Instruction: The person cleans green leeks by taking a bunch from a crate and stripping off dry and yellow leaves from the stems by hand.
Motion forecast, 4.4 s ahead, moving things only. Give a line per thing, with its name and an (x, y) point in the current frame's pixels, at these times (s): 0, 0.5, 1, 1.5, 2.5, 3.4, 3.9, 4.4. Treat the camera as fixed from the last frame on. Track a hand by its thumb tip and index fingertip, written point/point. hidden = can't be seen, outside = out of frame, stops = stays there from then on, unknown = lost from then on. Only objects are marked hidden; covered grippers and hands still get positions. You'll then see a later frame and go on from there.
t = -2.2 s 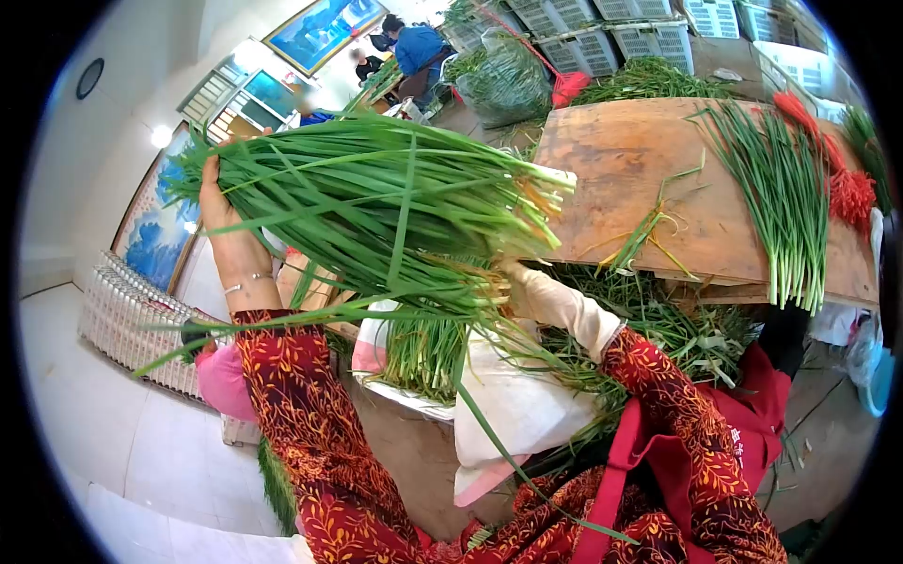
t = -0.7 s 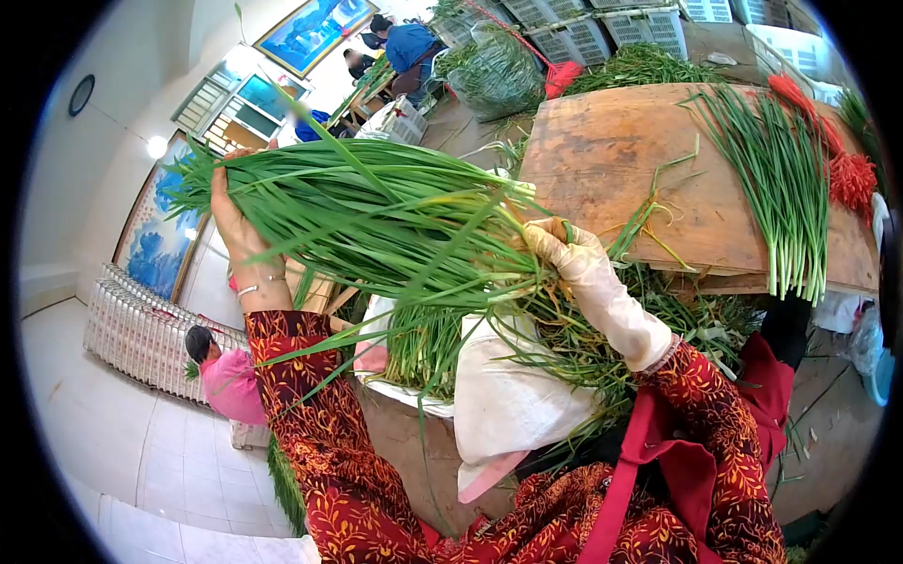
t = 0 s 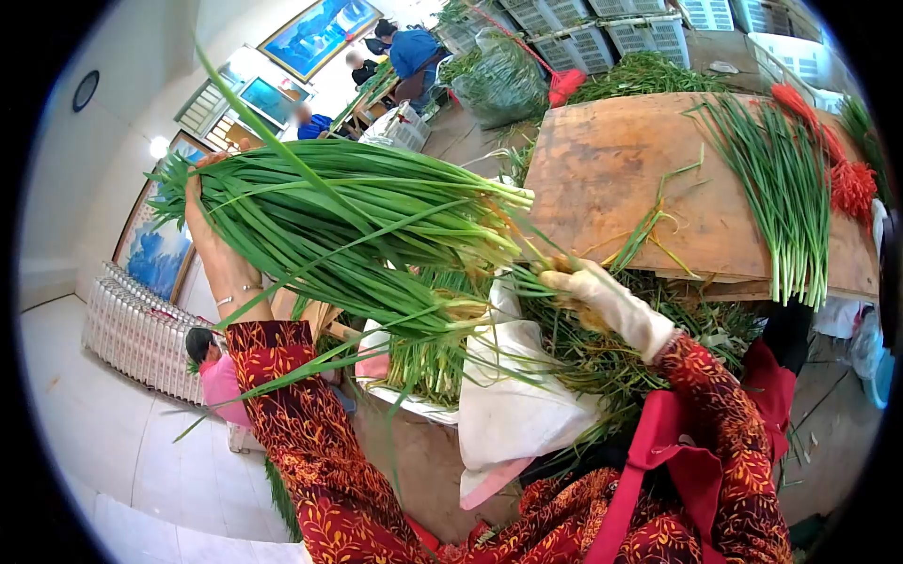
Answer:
bunch of green leeks: (346, 223) (360, 218) (389, 209) (396, 215) (349, 230) (378, 233) (355, 254) (368, 248)
left hand: (194, 167)/(213, 156) (211, 159)/(229, 150) (221, 160)/(244, 148) (236, 158)/(259, 148) (214, 150)/(233, 146) (220, 186)/(238, 170) (216, 187)/(221, 187) (222, 181)/(239, 176)
right hand: (544, 271)/(538, 274) (495, 268)/(479, 235) (520, 257)/(503, 233) (516, 271)/(507, 248) (506, 270)/(504, 245) (547, 242)/(517, 245) (608, 264)/(624, 300) (508, 262)/(496, 236)

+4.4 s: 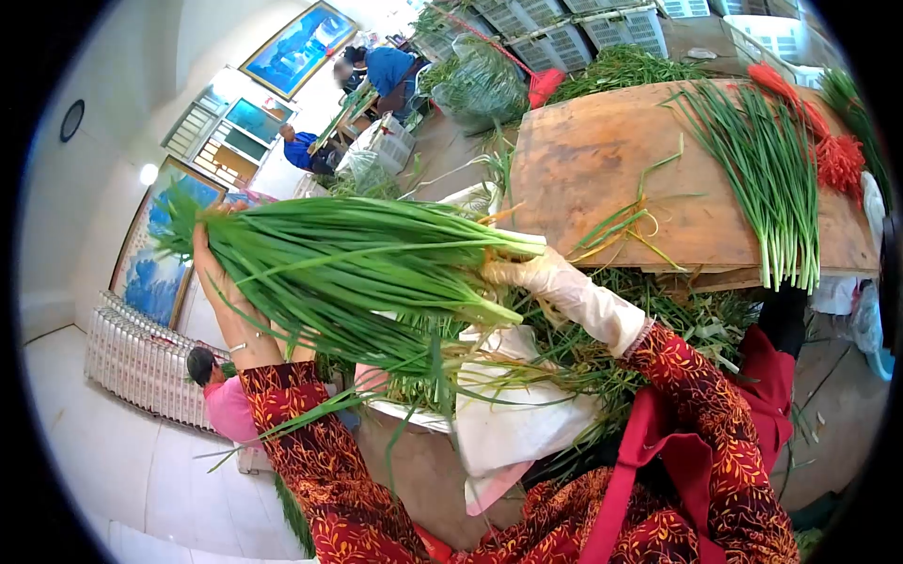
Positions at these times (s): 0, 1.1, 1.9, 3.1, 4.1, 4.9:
bunch of green leeks: (347, 271) (342, 257) (309, 251) (314, 258) (316, 263) (327, 279)
left hand: (205, 215)/(220, 210) (211, 191)/(224, 184) (193, 229)/(201, 220) (192, 219)/(201, 210) (188, 232)/(200, 220) (205, 250)/(211, 239)
right hand: (485, 273)/(474, 247) (496, 381)/(455, 343) (632, 338)/(637, 317) (529, 320)/(521, 311) (607, 350)/(618, 337) (642, 169)/(643, 156)

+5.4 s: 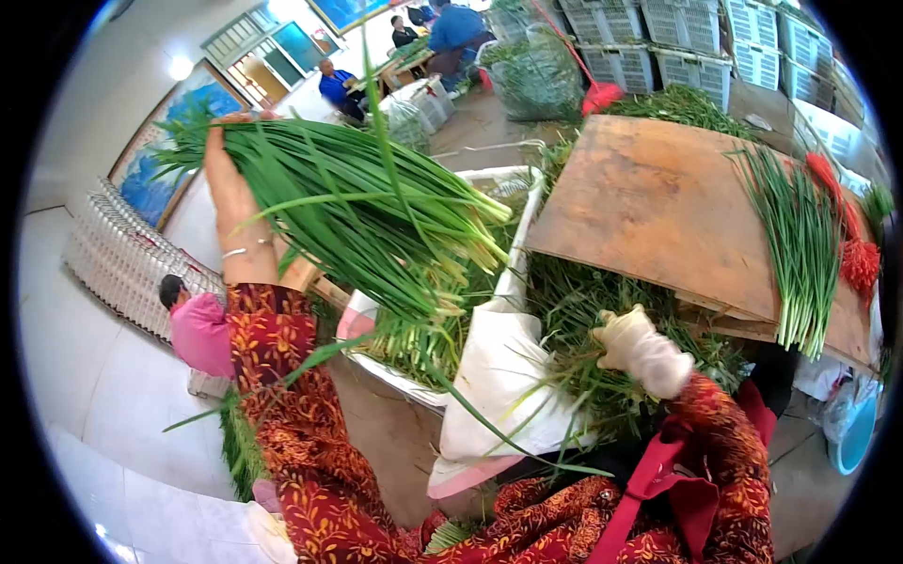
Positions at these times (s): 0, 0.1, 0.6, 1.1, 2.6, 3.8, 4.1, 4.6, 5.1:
bunch of green leeks: (346, 200) (354, 200) (419, 150) (522, 86) (477, 357) (456, 386) stops
left hand: (222, 119)/(240, 119) (225, 108)/(241, 108) (309, 36)/(329, 46) (476, 11)/(480, 23) (373, 328)/(385, 326) (351, 369)/(356, 369) stops
right hand: (599, 365)/(596, 333) (595, 351)/(593, 313) (580, 270)/(614, 160) (525, 166)/(559, 57) (649, 312)/(637, 314) (574, 329)/(580, 326) (541, 330)/(548, 334) (558, 298)/(566, 292) (520, 281)/(522, 282)

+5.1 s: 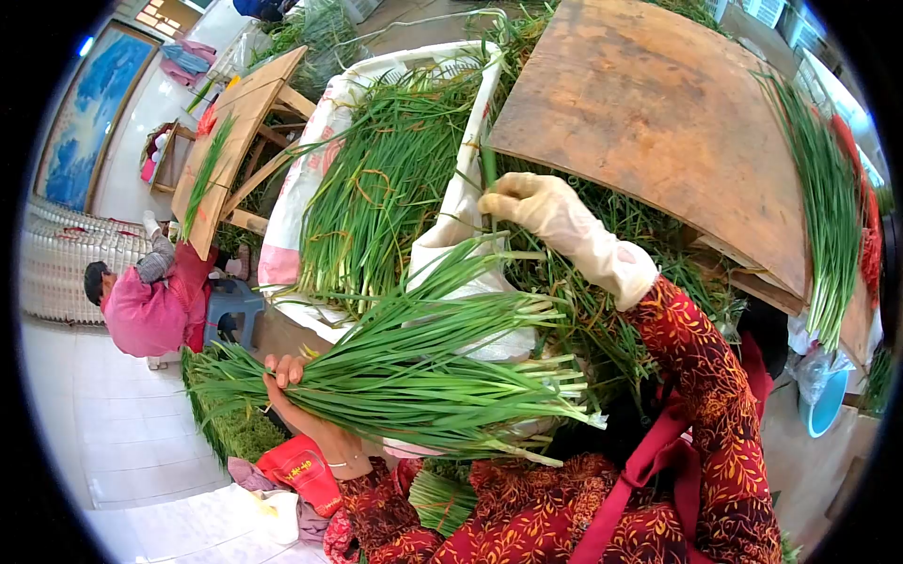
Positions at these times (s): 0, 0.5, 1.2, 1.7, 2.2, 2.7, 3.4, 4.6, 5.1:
bunch of green leeks: (402, 367) (410, 370) (409, 370) (422, 368) (409, 364) (403, 368) (406, 372) (408, 365) (394, 327)
left hand: (265, 373)/(274, 373) (274, 372)/(279, 374) (279, 375)/(284, 373) (290, 380)/(301, 369) (278, 367)/(282, 356) (270, 376)/(274, 362) (276, 376)/(280, 367) (284, 374)/(287, 362) (243, 295)/(249, 281)
right hand: (487, 206)/(487, 203) (616, 247)/(606, 249) (531, 302)/(529, 291) (571, 314)/(557, 313) (678, 220)/(665, 237) (489, 275)/(493, 269) (530, 296)/(535, 310) (639, 260)/(634, 286) (550, 248)/(544, 251)

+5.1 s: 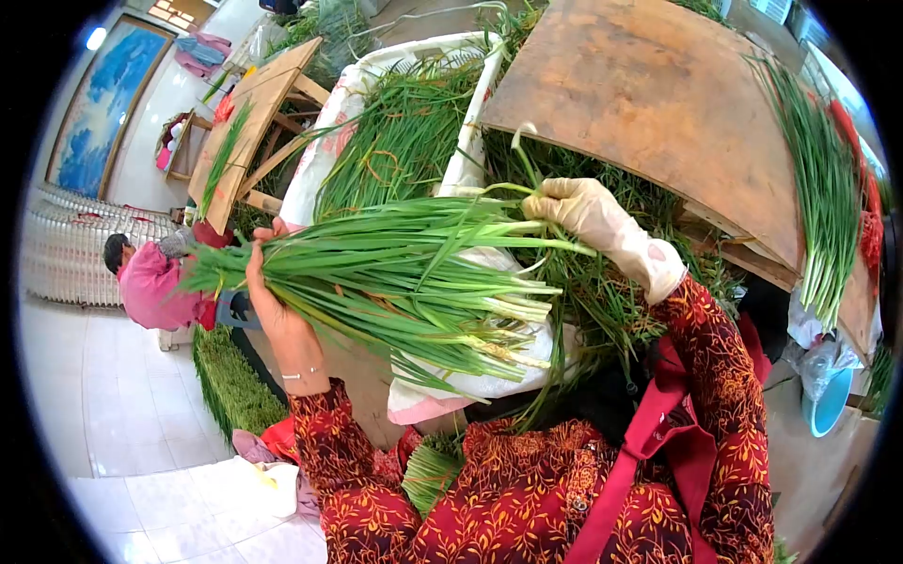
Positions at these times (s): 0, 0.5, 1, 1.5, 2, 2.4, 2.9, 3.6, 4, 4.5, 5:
bunch of green leeks: (388, 279) (395, 271) (390, 282) (393, 282) (404, 284) (397, 292) (376, 272) (370, 277) stops
left hand: (255, 245)/(262, 232) (271, 236)/(283, 249) (273, 278)/(291, 273) (276, 280)/(289, 283) (283, 291)/(296, 289) (281, 298)/(295, 294) (260, 246)/(273, 245) (269, 249)/(282, 251) stops
right hand: (530, 206)/(528, 212) (602, 207)/(597, 221) (609, 238)/(630, 222) (532, 237)/(523, 239) (530, 240)/(522, 235) (641, 238)/(643, 207) (521, 244)/(520, 226) (494, 292)/(503, 281) (482, 276)/(489, 270) (472, 261)/(476, 255) (433, 334)/(445, 321)

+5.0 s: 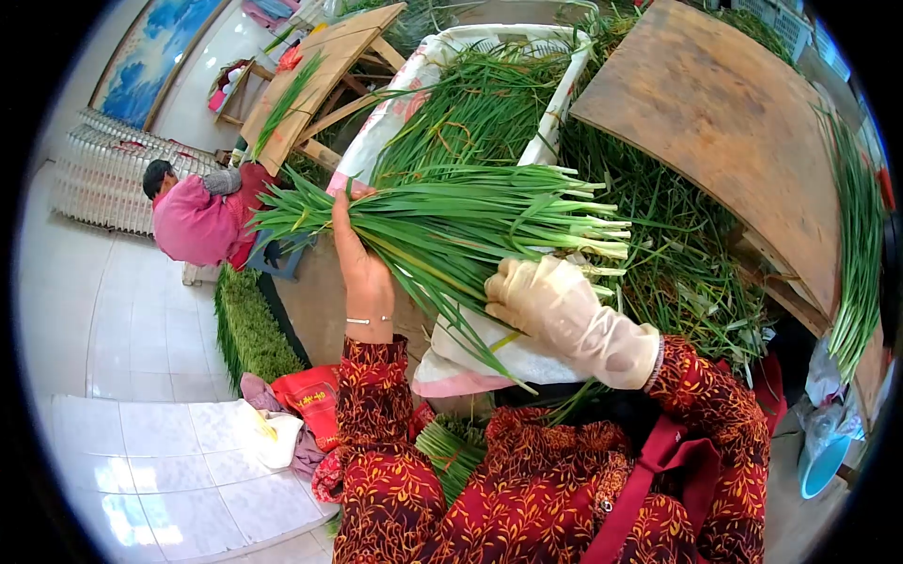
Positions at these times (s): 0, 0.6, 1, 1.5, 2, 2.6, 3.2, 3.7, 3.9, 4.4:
bunch of green leeks: (440, 240) (466, 248) (463, 238) (465, 244) (447, 237) (470, 246) (461, 246) (459, 243) (451, 240) (431, 242)
handful of stripped leek leaves: hidden hidden hidden (662, 212) (521, 236) (636, 260) (673, 210) (700, 192) (566, 231) (534, 190)
left hand: (342, 192)/(355, 195) (344, 204)/(371, 196) (342, 200)/(364, 192) (344, 205)/(367, 197) (342, 196)/(358, 203) (350, 202)/(374, 200) (344, 212)/(365, 202) (347, 216)/(370, 201) (352, 218)/(356, 199) (339, 204)/(357, 203)
right hand: (495, 307)/(510, 297) (758, 255)/(748, 251) (551, 249)/(548, 238) (677, 237)/(672, 242) (528, 267)/(534, 256) (642, 266)/(636, 271) (669, 197)/(654, 217) (676, 187)/(662, 193) (555, 257)/(549, 246) (506, 220)/(512, 223)

